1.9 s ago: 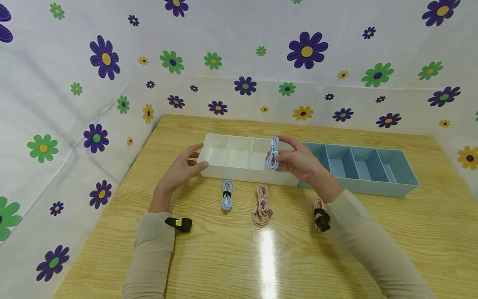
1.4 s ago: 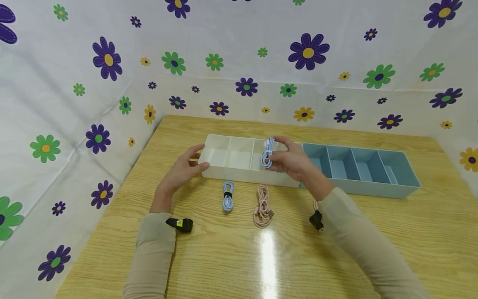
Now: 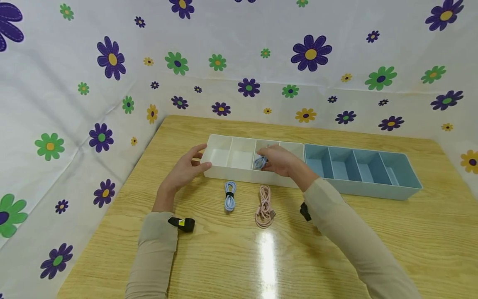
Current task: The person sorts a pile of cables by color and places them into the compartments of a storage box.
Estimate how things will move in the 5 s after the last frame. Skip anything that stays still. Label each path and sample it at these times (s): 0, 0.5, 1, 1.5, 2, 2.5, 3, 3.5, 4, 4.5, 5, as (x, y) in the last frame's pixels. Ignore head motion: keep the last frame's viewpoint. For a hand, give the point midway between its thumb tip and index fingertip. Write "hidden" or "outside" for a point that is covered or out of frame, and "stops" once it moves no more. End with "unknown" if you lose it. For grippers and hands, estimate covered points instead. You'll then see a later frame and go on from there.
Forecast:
right hand: (248, 153) (247, 151) (248, 148) (249, 146) (257, 139) (272, 135) (277, 142) (281, 150) (285, 153) (285, 156) (272, 162)

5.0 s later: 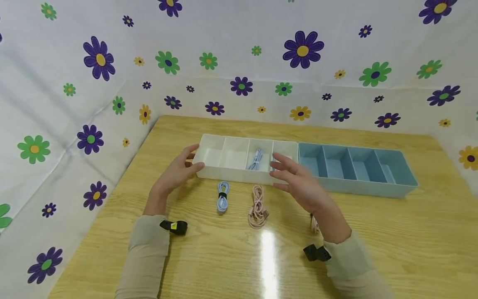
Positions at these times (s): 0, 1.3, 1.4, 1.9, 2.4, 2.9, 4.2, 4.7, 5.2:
light blue cable with black strap: (223, 197) (223, 197) (223, 197) (222, 198) (220, 198) (221, 200) (210, 209) (204, 206) (199, 209)
right hand: (264, 162) (212, 184) (212, 185) (212, 188) (211, 191) (214, 190) (216, 194) (206, 192) (193, 200)

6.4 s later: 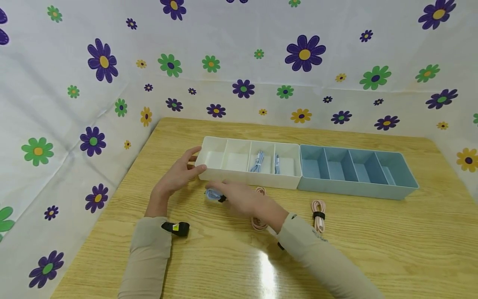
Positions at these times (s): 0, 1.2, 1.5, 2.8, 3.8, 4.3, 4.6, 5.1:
light blue cable with black strap: (218, 197) (233, 157) (231, 153) (230, 155) (232, 158) stops
right hand: (209, 190) (226, 149) (225, 145) (224, 145) (226, 143) (230, 142) (230, 141) (230, 135)

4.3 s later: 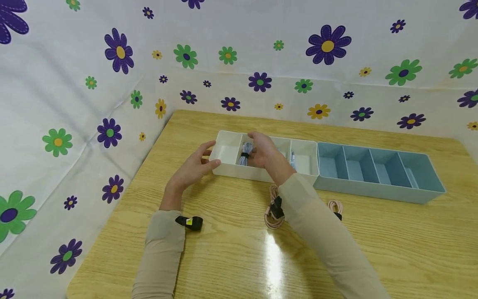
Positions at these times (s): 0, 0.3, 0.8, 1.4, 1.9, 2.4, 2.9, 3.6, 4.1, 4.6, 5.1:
right hand: (244, 137) (245, 137) (245, 130) (280, 121) (312, 134) (337, 141) (341, 141) (354, 145) (360, 147) (360, 149) (337, 157)

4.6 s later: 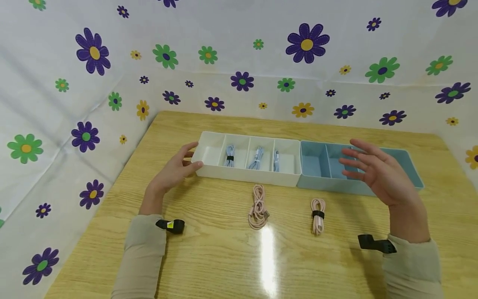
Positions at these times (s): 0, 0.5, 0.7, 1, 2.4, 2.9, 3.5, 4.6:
loosely coiled pink cable: (258, 207) (258, 207) (258, 207) (258, 207) (255, 196) (255, 193) (255, 193) (268, 191)
right hand: (339, 148) (316, 156) (297, 164) (269, 176) (241, 200) (246, 208) (249, 199) (252, 191)

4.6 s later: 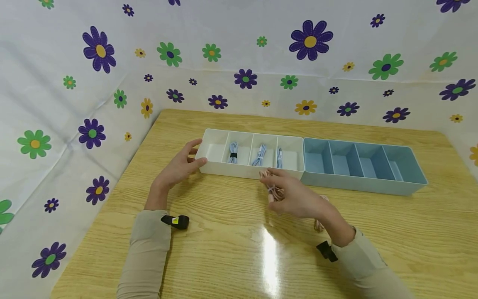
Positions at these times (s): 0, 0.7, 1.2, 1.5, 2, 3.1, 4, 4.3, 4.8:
loosely coiled pink cable: (272, 188) (285, 178) (309, 158) (319, 153) (321, 151) (315, 153) (312, 155) stops
right hand: (255, 188) (271, 178) (300, 151) (310, 146) (314, 144) (309, 147) (305, 146) (309, 140) (307, 138)

